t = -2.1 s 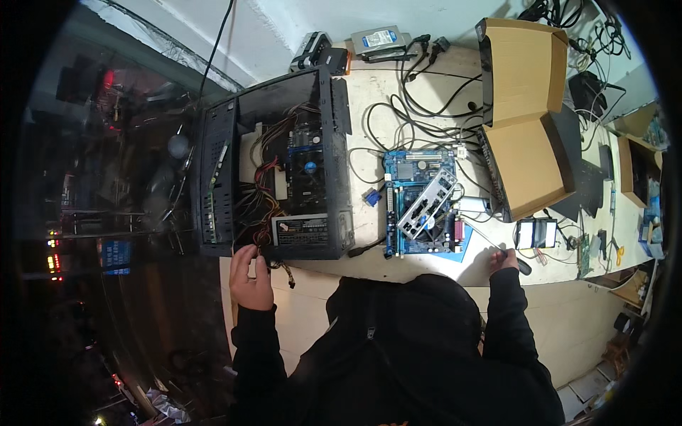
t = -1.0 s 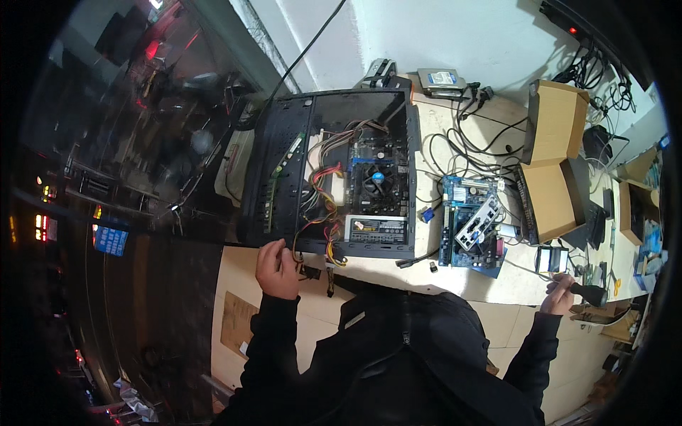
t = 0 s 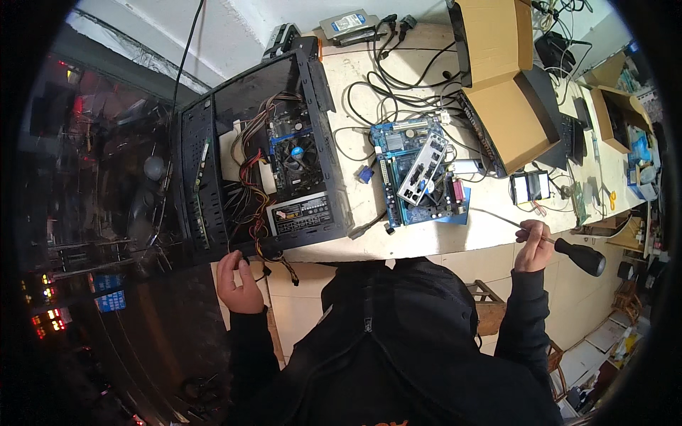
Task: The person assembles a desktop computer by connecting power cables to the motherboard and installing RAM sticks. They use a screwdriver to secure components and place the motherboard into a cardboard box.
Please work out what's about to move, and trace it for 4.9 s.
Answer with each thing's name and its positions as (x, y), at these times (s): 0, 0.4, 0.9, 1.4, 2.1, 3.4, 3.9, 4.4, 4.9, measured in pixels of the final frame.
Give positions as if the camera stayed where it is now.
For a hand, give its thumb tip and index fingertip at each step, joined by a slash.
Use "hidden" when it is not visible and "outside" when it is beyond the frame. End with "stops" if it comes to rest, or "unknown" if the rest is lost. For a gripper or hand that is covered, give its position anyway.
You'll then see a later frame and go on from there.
long screwdriver with black handle: (546, 239) (547, 234) (547, 255) (547, 253) (570, 214) (398, 198) (383, 207) (368, 223) (368, 227)
left hand: (240, 263)/(237, 253) (354, 181)/(350, 169) (338, 125)/(336, 127) (337, 133)/(331, 131) (327, 150)/(335, 148) (252, 178)/(268, 172) (284, 152)/(286, 169) (289, 155)/(290, 171) (290, 162)/(287, 169)
right hand: (541, 223)/(526, 227) (542, 218)/(527, 223) (540, 236)/(525, 244) (539, 234)/(526, 242) (604, 218)/(575, 211) (449, 198)/(419, 201) (361, 197)/(358, 194) (345, 214)/(341, 204) (345, 215)/(338, 203)

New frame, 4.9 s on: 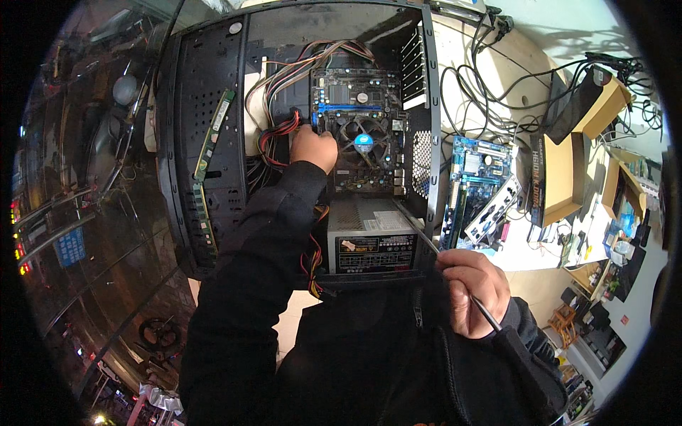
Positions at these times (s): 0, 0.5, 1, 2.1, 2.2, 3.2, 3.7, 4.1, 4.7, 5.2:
long screwdriver with black handle: (487, 315) (478, 303) (475, 298) (472, 300) (473, 299) (464, 295) (457, 280) (462, 265) (463, 265) (460, 251)
right hand: (450, 278)/(452, 271) (446, 266)/(443, 256) (438, 260)/(441, 252) (440, 262)/(438, 253) (442, 261)/(439, 252) (430, 256)/(434, 247) (419, 248)/(427, 235) (423, 236)/(433, 224) (421, 238)/(432, 220) (425, 228)/(423, 222)

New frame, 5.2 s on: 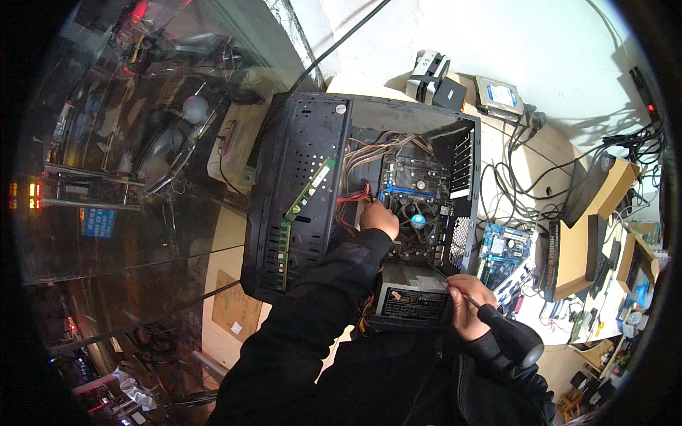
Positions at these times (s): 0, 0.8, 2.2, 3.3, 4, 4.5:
long screwdriver with black handle: (478, 307) (566, 383) (519, 390) (556, 362) (566, 357) (571, 360)
left hand: (387, 210)/(381, 209) (371, 189)/(361, 178) (419, 326)/(417, 322) (461, 364)/(460, 359) (486, 361)/(486, 356) (520, 342)/(517, 339)
right hand: (454, 288)/(453, 283) (570, 374)/(566, 363) (521, 371)/(522, 369) (563, 349)/(562, 344) (569, 345)/(568, 341) (575, 348)/(573, 344)

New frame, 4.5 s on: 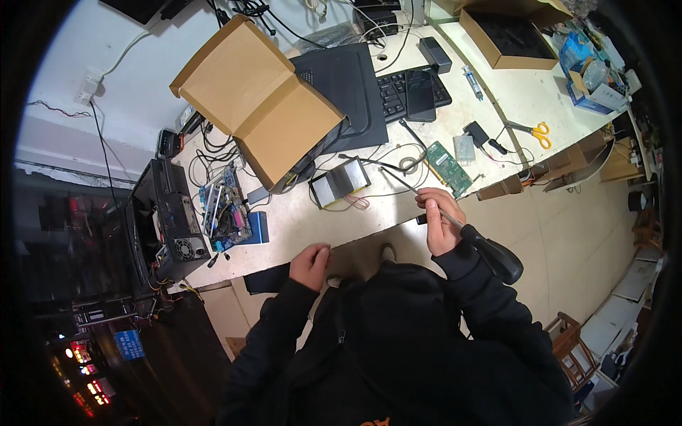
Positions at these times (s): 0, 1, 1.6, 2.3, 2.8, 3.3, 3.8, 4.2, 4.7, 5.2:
long screwdriver with black handle: (454, 220) (456, 266) (336, 287) (247, 330) (221, 337) (210, 333) (198, 282) (181, 231) (151, 238) (142, 246)
left hand: (325, 250)/(329, 248) (319, 229)/(328, 222) (239, 249)/(251, 251) (210, 270)/(212, 267) (197, 276)/(201, 279) (193, 279)/(197, 281) (187, 274)/(189, 277) (169, 270)/(172, 269) (154, 265)/(158, 259) (181, 219)/(185, 218)
right hand: (433, 200)/(423, 198) (438, 254)/(419, 256) (350, 288)/(336, 285) (253, 345)/(250, 331) (221, 348)/(222, 336) (207, 338)/(212, 331) (191, 280)/(200, 277) (176, 225)/(182, 227) (144, 235)/(151, 235) (140, 240)/(147, 238)

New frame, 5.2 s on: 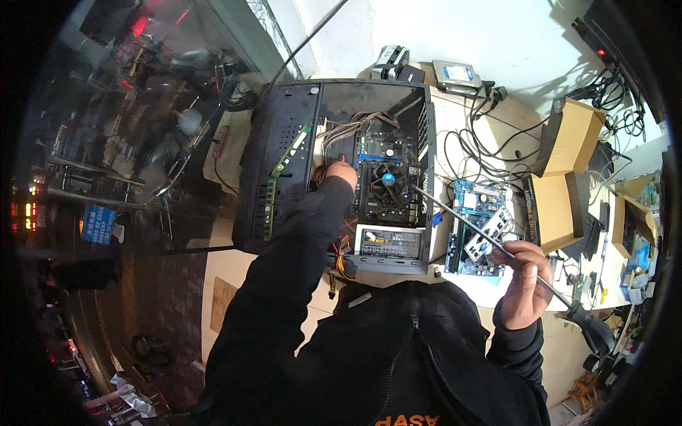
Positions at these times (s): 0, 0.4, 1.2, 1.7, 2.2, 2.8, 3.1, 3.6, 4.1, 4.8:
long screwdriver with black handle: (535, 277) (476, 228) (431, 188) (412, 137) (354, 100) (357, 100) (367, 101) (372, 106) (366, 105) (439, 81)
left hand: (350, 163)/(352, 164) (356, 179)/(355, 178) (359, 181)/(357, 180) (359, 178)/(358, 178) (310, 146)/(323, 143) (317, 149)/(321, 139) (315, 142)/(323, 140) (313, 141)/(332, 141) (317, 143)/(327, 138) (313, 141)/(319, 141)
right hand: (534, 266)/(518, 258) (455, 212)/(446, 209) (397, 169)/(393, 166) (370, 141)/(369, 138) (345, 121)/(352, 123) (344, 121)/(354, 126) (348, 120)/(358, 124) (350, 127)/(361, 134) (351, 124)/(357, 122) (410, 85)/(398, 90)

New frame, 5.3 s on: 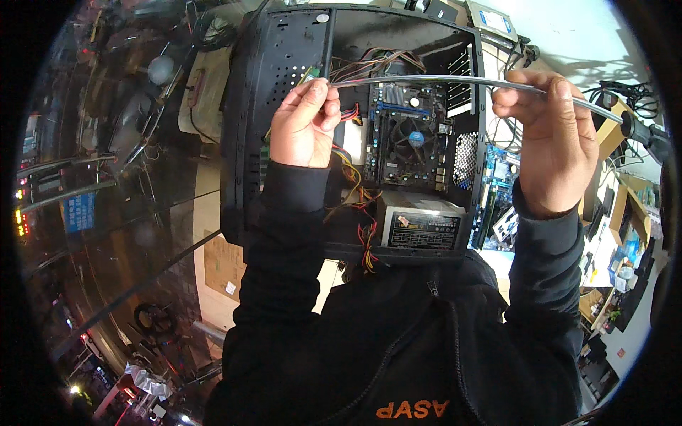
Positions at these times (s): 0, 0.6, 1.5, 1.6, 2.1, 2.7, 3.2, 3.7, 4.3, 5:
long screwdriver with black handle: (511, 85) (522, 97) (480, 200) (480, 199) (426, 236) (413, 223) (396, 236) (551, 195) (531, 181) (529, 180)
left hand: (316, 84)/(325, 81) (344, 97)/(351, 88) (320, 85)/(331, 82) (320, 85)/(331, 82) (329, 101)/(335, 83) (329, 93)/(334, 85) (335, 102)/(345, 89) (328, 94)/(351, 88) (342, 104)/(360, 89) (336, 94)/(351, 88)
right hand: (567, 93)/(538, 73) (582, 105)/(554, 90) (428, 188)/(420, 187) (428, 187)/(421, 185) (388, 214)/(393, 200) (382, 208)/(384, 196) (374, 216)/(372, 201) (570, 200)/(545, 186) (561, 193)/(533, 176) (565, 196)/(538, 177)

